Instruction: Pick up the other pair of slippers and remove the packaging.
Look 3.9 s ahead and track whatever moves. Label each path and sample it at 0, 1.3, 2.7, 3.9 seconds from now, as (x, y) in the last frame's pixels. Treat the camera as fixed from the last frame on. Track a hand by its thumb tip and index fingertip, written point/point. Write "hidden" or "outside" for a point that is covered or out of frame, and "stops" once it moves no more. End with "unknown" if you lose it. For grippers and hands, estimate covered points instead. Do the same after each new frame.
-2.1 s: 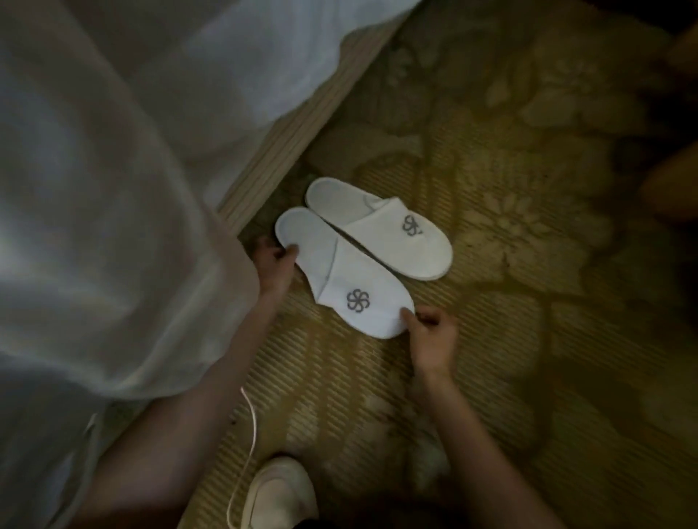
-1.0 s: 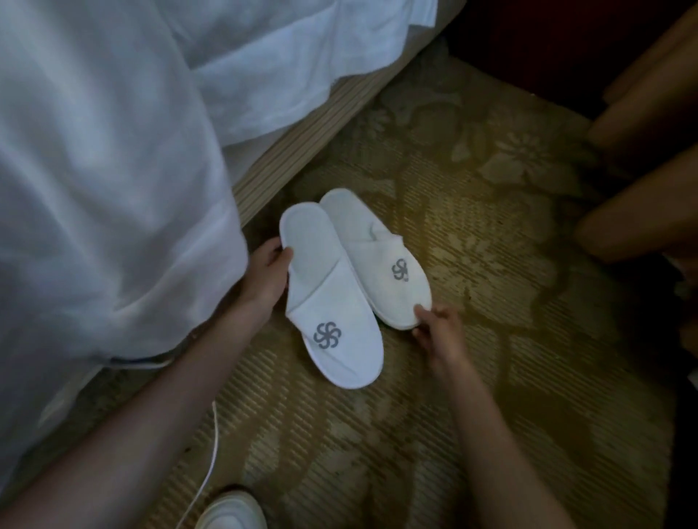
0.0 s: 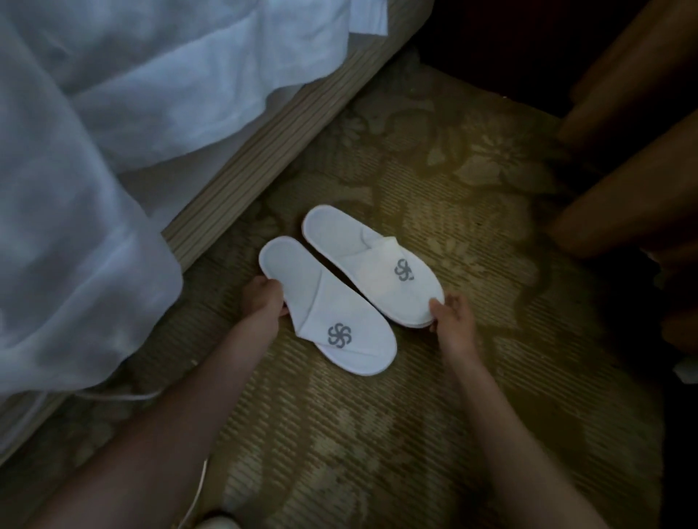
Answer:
white slipper with flower logo: (326, 308) (319, 289) (326, 292) (326, 293)
white slipper with flower logo: (374, 265) (349, 241) (355, 244) (366, 232)
left hand: (276, 291)/(279, 285) (280, 216)/(279, 206) (274, 221)/(283, 211) (273, 226)/(279, 218)
right hand: (431, 297)/(435, 293) (375, 293)/(403, 277) (396, 308)/(408, 293) (398, 312)/(406, 296)

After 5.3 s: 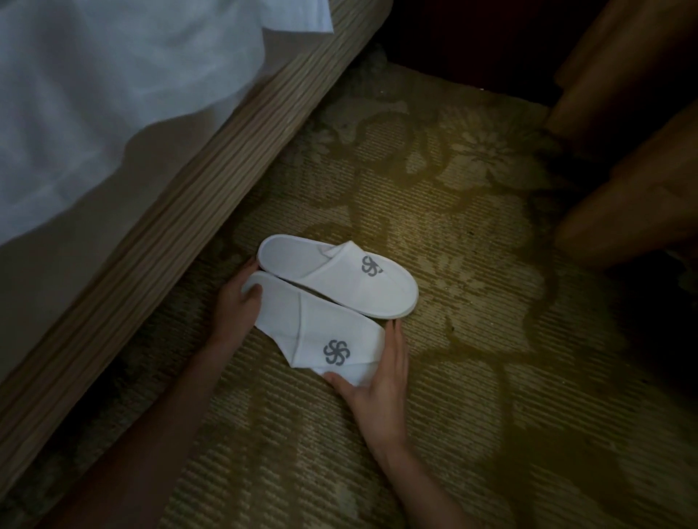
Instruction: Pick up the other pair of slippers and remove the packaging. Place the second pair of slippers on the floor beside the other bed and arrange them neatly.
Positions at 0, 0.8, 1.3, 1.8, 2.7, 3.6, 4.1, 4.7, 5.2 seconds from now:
white slipper with flower logo: (315, 330) (330, 307) (331, 302) (329, 302) (343, 332) (343, 332) (343, 332) hidden hidden
white slipper with flower logo: (341, 275) (341, 275) (341, 275) (359, 248) (373, 261) (373, 261) (373, 261) hidden hidden
left hand: (258, 287)/(260, 261) (271, 270)/(277, 244) (267, 235)/(273, 225) (279, 221)/(285, 222) (286, 139)/(317, 144) unknown
right hand: (327, 368)/(392, 321) (347, 351)/(399, 304) (346, 341)/(410, 296) (347, 345)/(407, 298) (411, 232)/(416, 199) unknown

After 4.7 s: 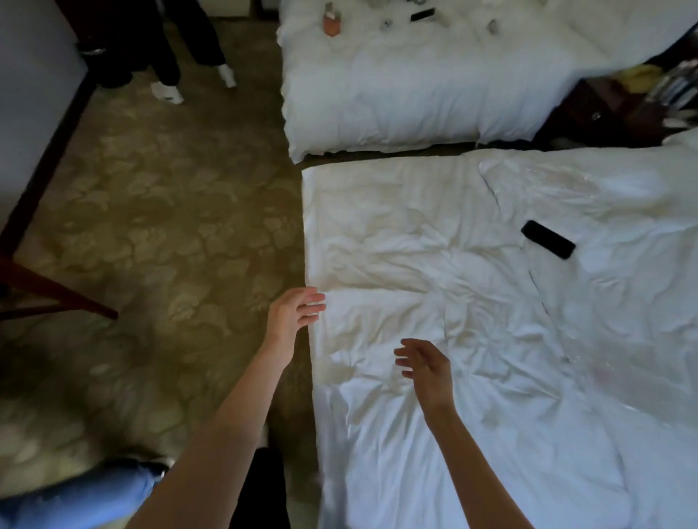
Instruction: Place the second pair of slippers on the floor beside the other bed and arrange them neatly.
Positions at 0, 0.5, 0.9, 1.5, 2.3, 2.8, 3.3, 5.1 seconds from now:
white slipper with partly hidden logo: hidden hidden (498, 188) (498, 188) (498, 188) (498, 188) (500, 200) (512, 198)
white slipper with flower logo: hidden hidden (516, 186) (516, 186) (516, 186) (516, 186) (516, 186) (530, 188)
left hand: (304, 288)/(318, 289) (232, 128)/(244, 133) (278, 52)/(287, 56) (358, 7)/(361, 9) (487, 32)/(490, 32) (508, 134)/(511, 134) (509, 180)/(513, 182) (517, 189)/(523, 187)
right hand: (406, 346)/(397, 340) (318, 209)/(313, 204) (348, 116)/(343, 109) (377, 30)/(376, 32) (487, 61)/(484, 61) (507, 144)/(507, 147) (497, 190)/(502, 198) unknown

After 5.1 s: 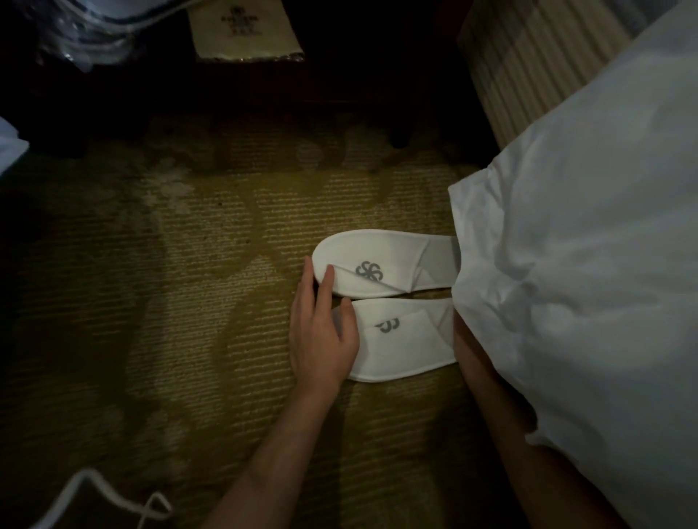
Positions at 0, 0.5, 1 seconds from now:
white slipper with partly hidden logo: (401, 338) (394, 337) (387, 336)

